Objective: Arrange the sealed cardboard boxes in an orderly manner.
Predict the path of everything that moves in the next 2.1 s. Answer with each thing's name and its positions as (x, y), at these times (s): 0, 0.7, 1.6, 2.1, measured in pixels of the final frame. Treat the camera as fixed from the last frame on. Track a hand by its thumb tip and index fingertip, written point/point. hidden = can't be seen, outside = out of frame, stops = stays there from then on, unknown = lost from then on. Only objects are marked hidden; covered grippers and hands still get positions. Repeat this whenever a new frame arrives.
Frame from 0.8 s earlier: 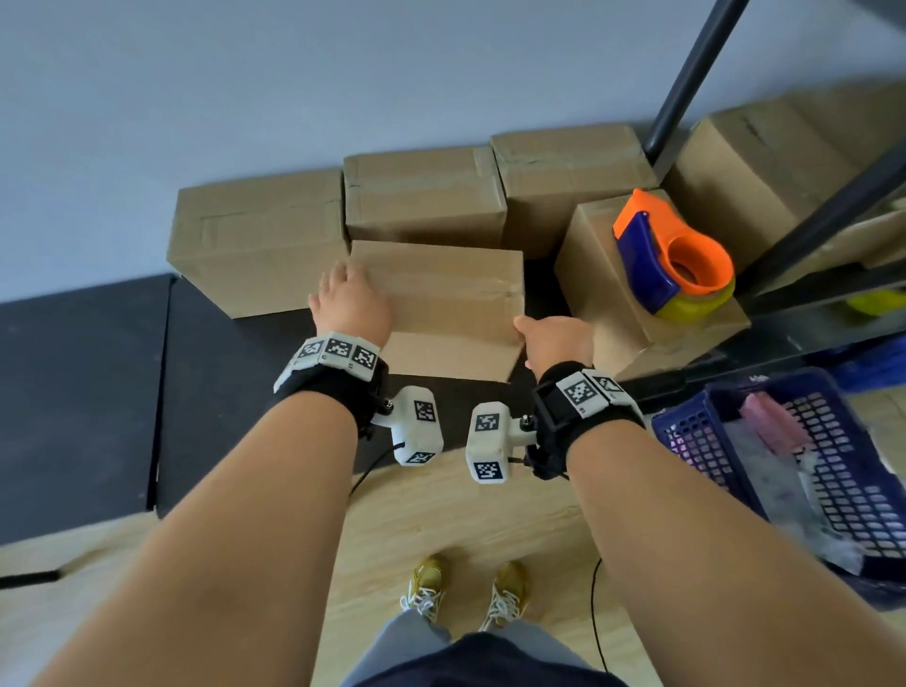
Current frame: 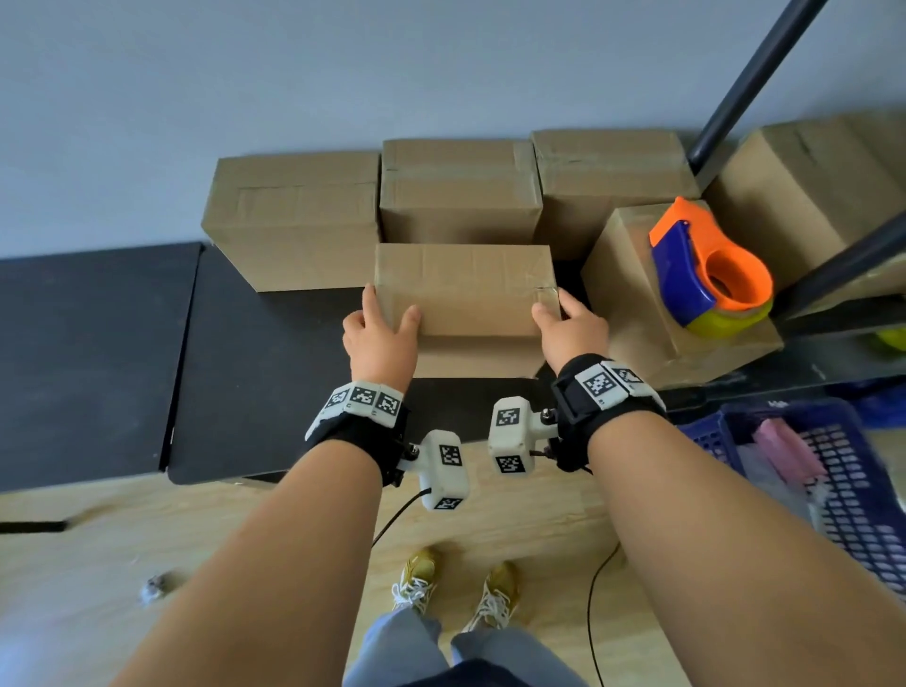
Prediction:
small sealed cardboard box: (464, 307) (512, 258) (542, 265) (501, 279)
orange and blue tape dispenser: (709, 271) (709, 271) (711, 258) (555, 213)
left hand: (413, 306)/(369, 284) (470, 276)/(419, 246) (529, 264)/(510, 230) (397, 280)/(387, 251)
right hand: (541, 298)/(556, 284) (583, 281)/(585, 256) (683, 300)/(687, 301) (542, 264)/(550, 263)

